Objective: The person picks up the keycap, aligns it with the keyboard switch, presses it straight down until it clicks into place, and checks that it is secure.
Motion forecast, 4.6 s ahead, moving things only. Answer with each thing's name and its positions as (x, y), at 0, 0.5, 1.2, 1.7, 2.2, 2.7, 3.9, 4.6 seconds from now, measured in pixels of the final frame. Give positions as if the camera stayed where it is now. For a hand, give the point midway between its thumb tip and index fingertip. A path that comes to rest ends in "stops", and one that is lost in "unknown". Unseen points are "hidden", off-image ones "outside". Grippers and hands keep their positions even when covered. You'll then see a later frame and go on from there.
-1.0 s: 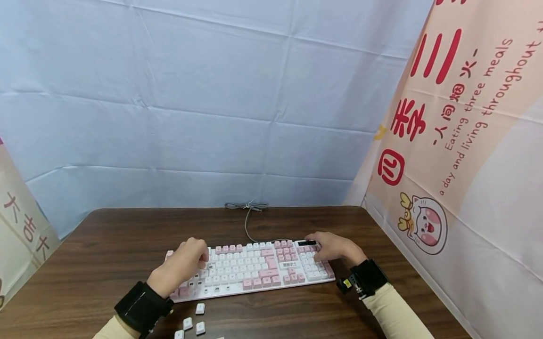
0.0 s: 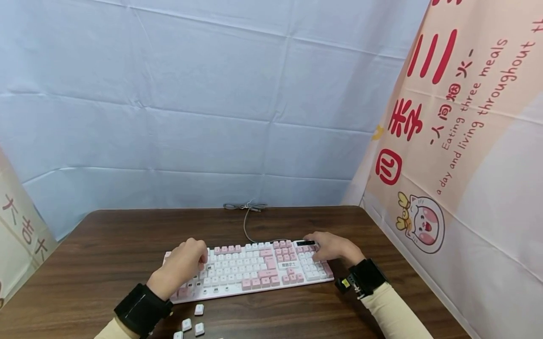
left hand: (211, 263) (211, 263) (210, 263) (209, 263) (208, 263) (209, 262) (215, 275) (219, 293)

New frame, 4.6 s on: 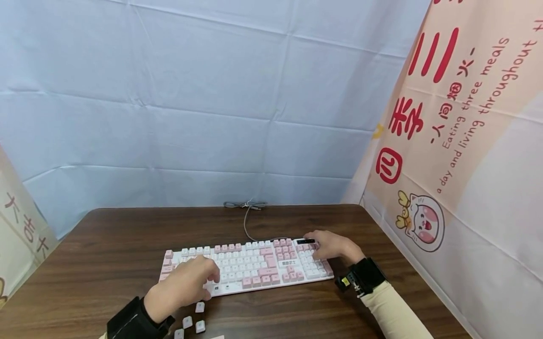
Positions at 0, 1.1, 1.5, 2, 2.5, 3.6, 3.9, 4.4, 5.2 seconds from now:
white keycap: (200, 307) (200, 305) (200, 304) (201, 306) (200, 306) (200, 288) (202, 283) (201, 277) (204, 269)
left hand: (220, 291) (212, 303) (212, 305) (209, 307) (210, 306) (212, 291) (214, 287) (212, 283) (211, 274)

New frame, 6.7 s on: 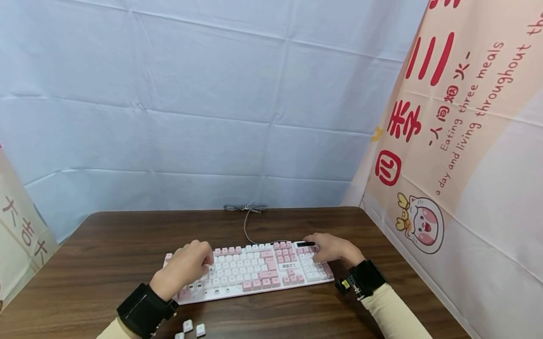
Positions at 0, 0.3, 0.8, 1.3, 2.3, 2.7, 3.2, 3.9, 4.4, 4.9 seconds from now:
left hand: (215, 268) (218, 265) (221, 263) (221, 265) (220, 263) (220, 264) (221, 264) (220, 264) (221, 256) (221, 255)

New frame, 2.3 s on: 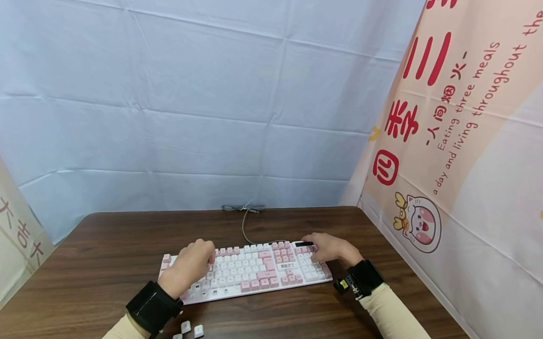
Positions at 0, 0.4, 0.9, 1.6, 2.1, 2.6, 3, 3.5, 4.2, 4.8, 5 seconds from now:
left hand: (218, 264) (218, 264) (219, 265) (218, 265) (219, 257) (219, 255) (219, 254) (220, 256) (222, 266) (216, 286) (214, 292)

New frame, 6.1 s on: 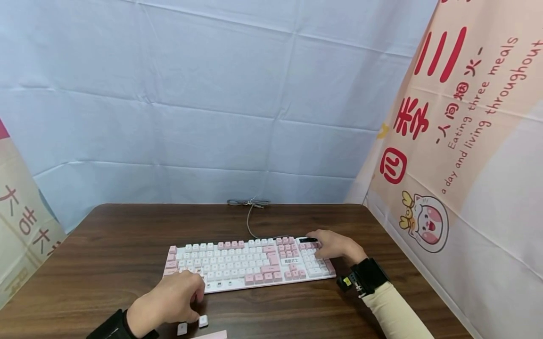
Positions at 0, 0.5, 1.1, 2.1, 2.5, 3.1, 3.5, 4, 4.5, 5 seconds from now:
white keycap: (190, 314) (192, 312) hidden (195, 276) (198, 270) stops
left hand: (204, 310) (197, 312) (201, 302) (207, 280) (211, 272) (212, 266) (210, 265) stops

